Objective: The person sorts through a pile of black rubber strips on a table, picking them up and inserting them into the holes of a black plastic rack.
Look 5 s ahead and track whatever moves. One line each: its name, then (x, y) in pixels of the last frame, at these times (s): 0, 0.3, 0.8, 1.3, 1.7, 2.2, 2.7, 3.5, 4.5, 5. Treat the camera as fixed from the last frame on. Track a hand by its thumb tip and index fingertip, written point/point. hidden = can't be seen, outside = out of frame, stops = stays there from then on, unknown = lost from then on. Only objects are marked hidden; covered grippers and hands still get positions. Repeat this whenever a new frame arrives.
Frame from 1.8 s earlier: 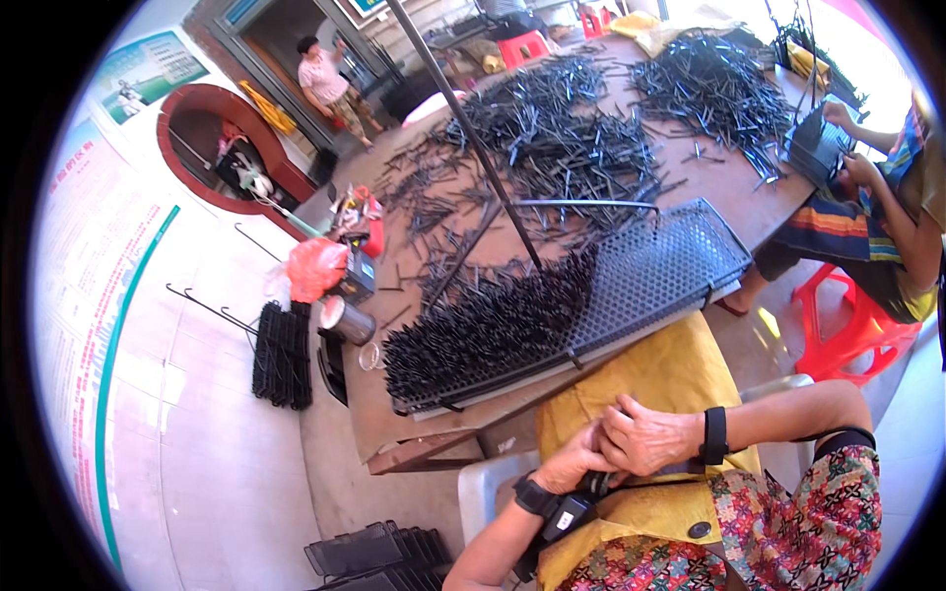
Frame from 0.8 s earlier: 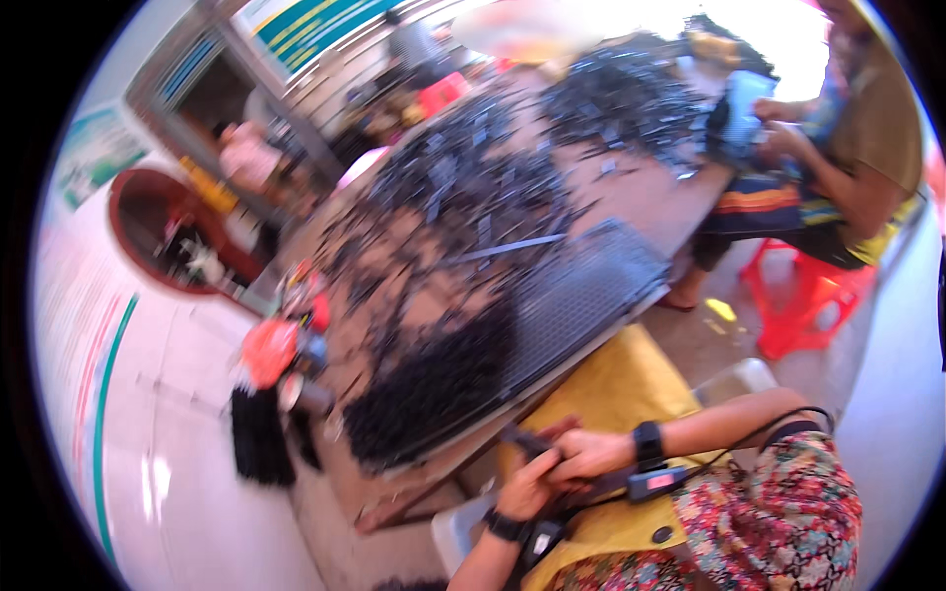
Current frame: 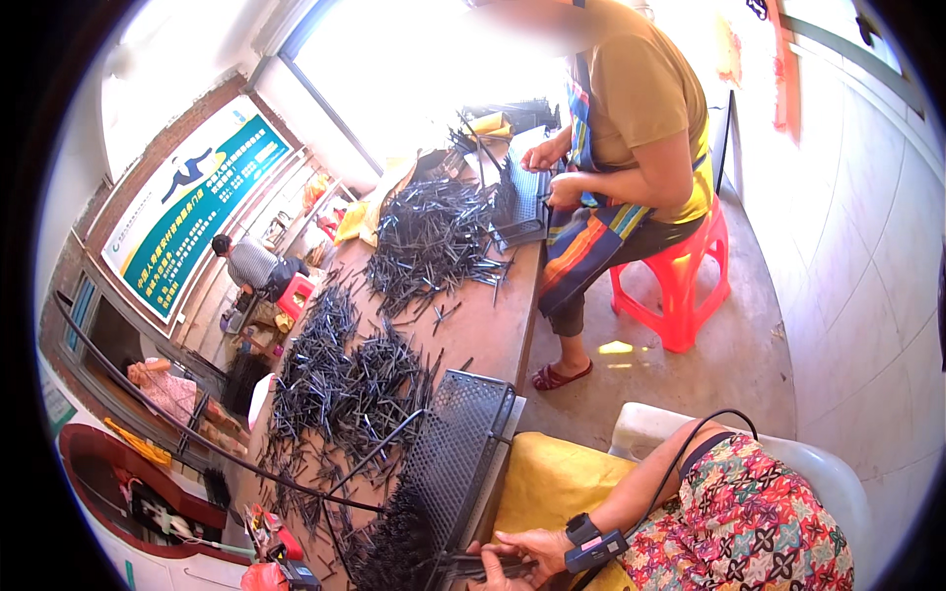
small bundle of black strips: (485, 566) (498, 550) (487, 567) (491, 583) (491, 585) (490, 585) (493, 585) (497, 583) (509, 582) (516, 579)
black rubber strip: hidden hidden hidden hidden hidden (496, 563) (420, 514) hidden hidden hidden
left hand: (483, 546)/(491, 540) (503, 535)/(496, 528) (504, 559)/(501, 551) (500, 574)/(494, 561) (500, 574)/(494, 568) (501, 575)/(495, 566) (498, 575)/(494, 567) (500, 572)/(498, 562) (520, 573)/(517, 563) (527, 571)/(526, 560)
right hand: (491, 530)/(484, 554) (494, 513)/(487, 536) (485, 548)/(479, 542) (419, 491)/(413, 480) (416, 508)/(409, 501) (473, 549)/(471, 545) (413, 500)/(412, 492) (457, 530)/(452, 520) (434, 517)/(430, 505) (425, 529)/(412, 523)

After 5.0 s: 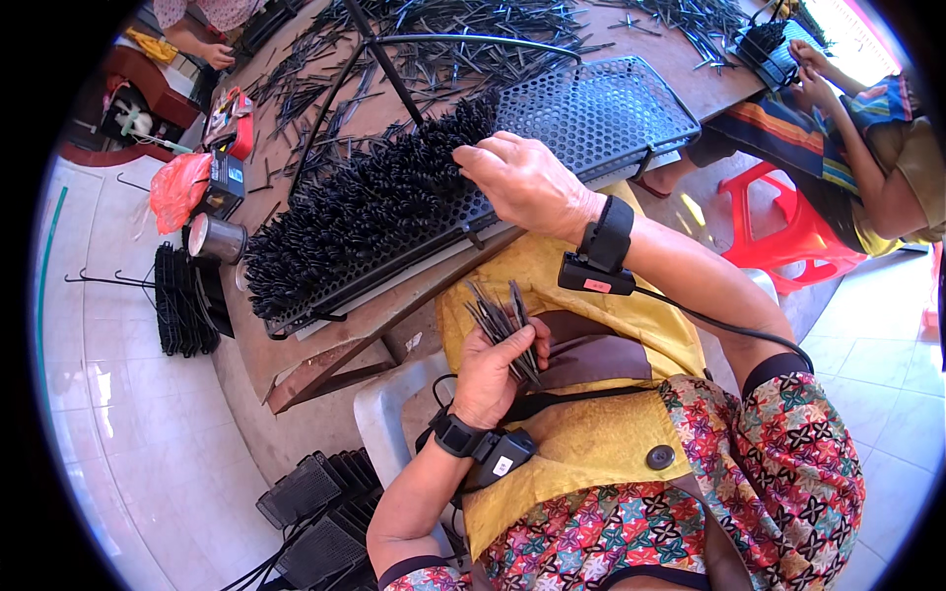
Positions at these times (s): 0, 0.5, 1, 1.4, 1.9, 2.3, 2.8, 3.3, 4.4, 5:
small bundle of black strips: (504, 327) (494, 321) (488, 321) (482, 323) stops
left hand: (529, 328)/(531, 311) (519, 321)/(512, 305) (511, 313)/(502, 302) (502, 311)/(498, 297) (505, 311)/(498, 298) (504, 312)/(497, 299) (494, 308)/(496, 286) stops
right hand: (468, 177)/(462, 157) (487, 181)/(476, 170) (487, 255)/(489, 224) (501, 139)/(513, 126) (475, 151)/(482, 138) (480, 187)/(489, 174) (487, 163)/(497, 152) (472, 198)/(450, 161) (469, 213)/(471, 200) (503, 182)/(505, 173)

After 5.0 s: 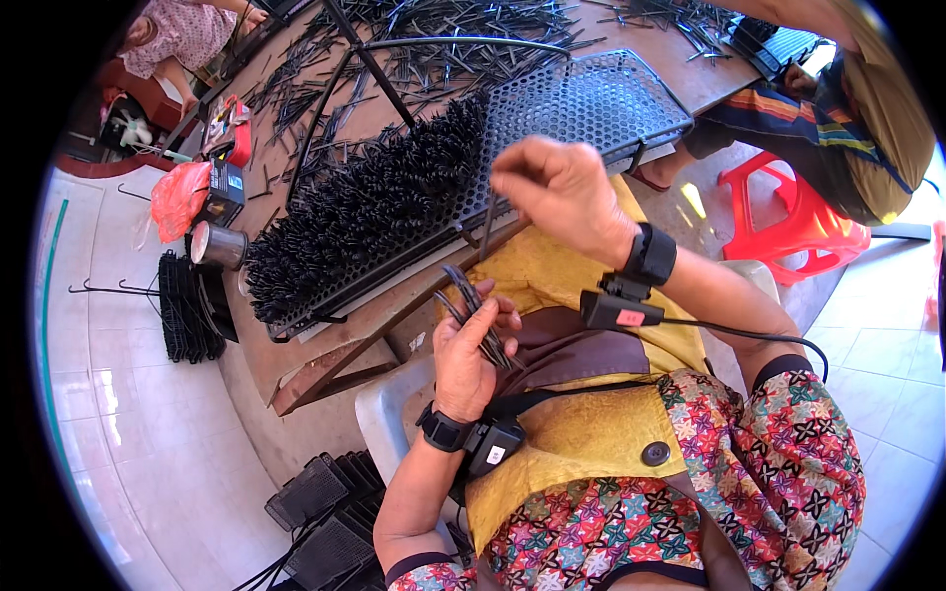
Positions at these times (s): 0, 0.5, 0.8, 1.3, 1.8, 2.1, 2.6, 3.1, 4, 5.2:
left hand: (491, 306)/(493, 287) (494, 308)/(495, 291) (487, 306)/(484, 292) (478, 305)/(475, 291) (479, 303)/(473, 290) (474, 302)/(467, 289) (464, 295)/(467, 283) (475, 299)/(479, 283) (477, 297)/(481, 289) (482, 300)/(488, 287)
right hand: (495, 180)/(497, 171) (461, 165)/(460, 159) (474, 204)/(457, 185) (483, 184)/(484, 170) (449, 213)/(427, 189) (452, 222)/(429, 196) (472, 166)/(476, 143) (447, 207)/(435, 191) (472, 169)/(476, 154) (485, 193)/(469, 169)

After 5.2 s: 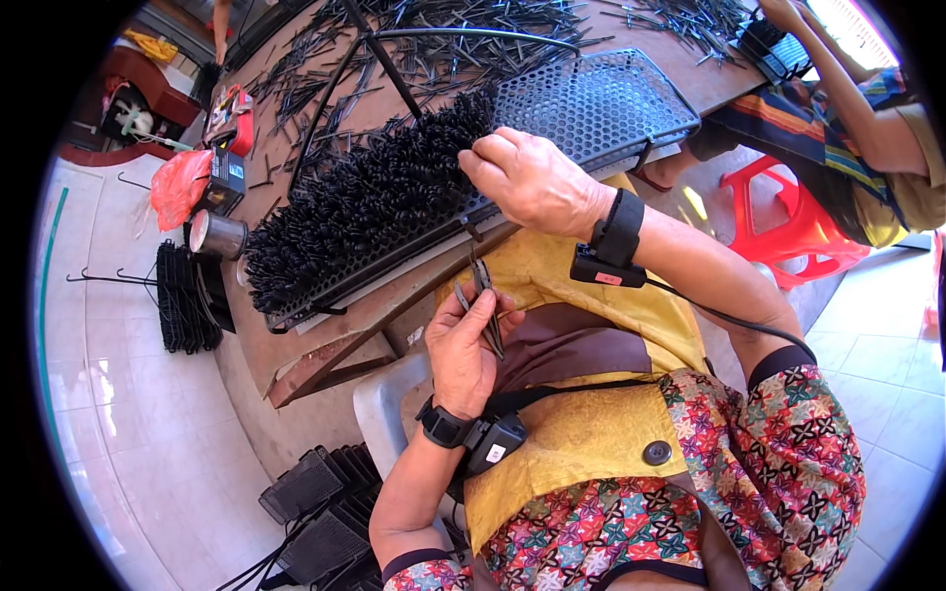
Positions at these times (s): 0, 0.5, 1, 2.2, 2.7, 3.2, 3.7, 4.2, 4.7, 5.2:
small bundle of black strips: (485, 307) (479, 308) (479, 308) (515, 272) (522, 259) (532, 258) (525, 247) hidden hidden hidden
black rubber strip: hidden hidden hidden (530, 234) (556, 99) (499, 77) hidden hidden hidden hidden
black rubber strip: hidden hidden hidden hidden hidden hidden (533, 232) (507, 93) hidden hidden
black rubber strip: hidden hidden hidden hidden hidden hidden (513, 237) (522, 264) (531, 256) (506, 98)
left hand: (484, 296)/(490, 283) (479, 294)/(486, 283) (478, 289)/(490, 277) (528, 249)/(544, 244) (532, 234)/(547, 234) (537, 250)/(548, 234) (532, 236)/(543, 223) (512, 245)/(538, 237) (520, 241)/(546, 234) (530, 233)/(552, 225)
right hand: (490, 188)/(474, 163) (495, 253)/(494, 241) (481, 163)/(470, 144) (531, 214)/(529, 203) (571, 73)/(570, 58) (503, 64)/(499, 48) (514, 166)/(516, 151) (515, 76)/(519, 63) (492, 136)/(495, 116) (516, 82)/(520, 73)

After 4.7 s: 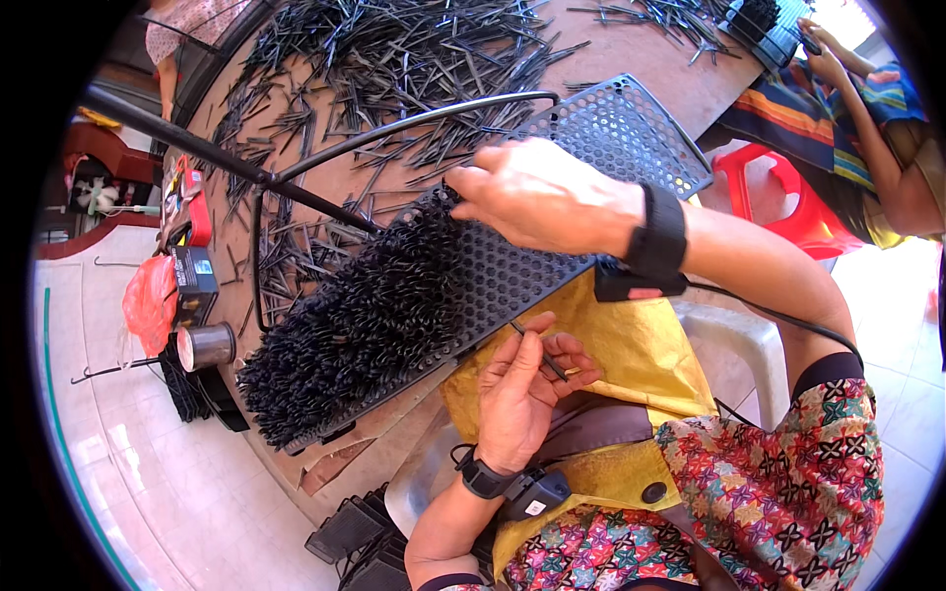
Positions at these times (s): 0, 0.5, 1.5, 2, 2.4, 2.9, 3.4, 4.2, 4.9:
black perforated rack with hanger: (464, 267) (464, 267) (464, 267) (455, 264) (423, 308) (446, 291) stops
heap of black strips: (424, 66) (424, 66) (424, 66) (424, 66) (424, 66) (424, 66) (424, 66) (448, 75) (428, 122)
black rubber strip: (541, 352) (483, 188) hidden hidden hidden hidden hidden hidden hidden
left hand: (527, 339)/(553, 321) (537, 331)/(558, 307) (229, 239)/(210, 202) (255, 218)/(267, 239) (203, 321)/(218, 340) (171, 353)/(138, 319) (404, 6)/outside (437, 71)/(435, 36) (397, 133)/(364, 86)
right hand: (472, 222)/(469, 191) (492, 161)/(495, 149) (545, 139)/(548, 103) (665, 144)/(683, 163) (609, 215)/(643, 223) (625, 124)/(638, 131) (635, 114)/(639, 111) (639, 115)/(643, 109) (636, 107)/(639, 105)

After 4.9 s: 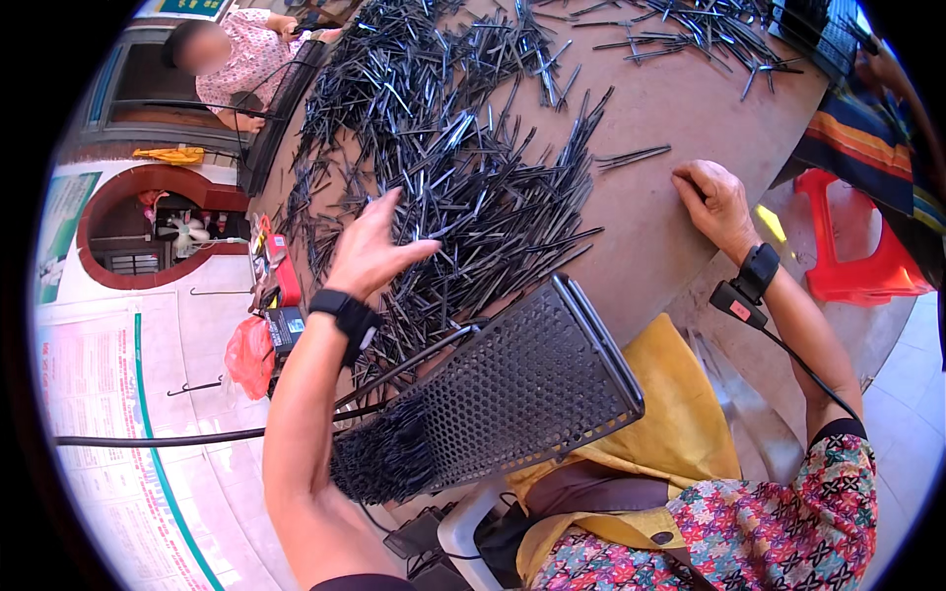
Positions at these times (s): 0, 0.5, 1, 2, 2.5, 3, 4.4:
large handful of black strips: hidden hidden (493, 248) (474, 251) (343, 212) (355, 224) (354, 264)
heap of black strips: (466, 222) (474, 237) (479, 241) (483, 223) (468, 238) stops
left hand: (433, 250)/(397, 195) (481, 258)/(461, 213) (495, 292)/(478, 206) (466, 273)/(454, 243) (369, 194)/(355, 176) (356, 195)/(354, 196) (361, 238)/(365, 215)
right hand: (680, 181)/(685, 177) (682, 179)/(685, 176) (682, 183)/(686, 178) (682, 181)/(683, 176) (567, 155)/(579, 143) (412, 269)/(404, 223) (394, 204)/(406, 198)

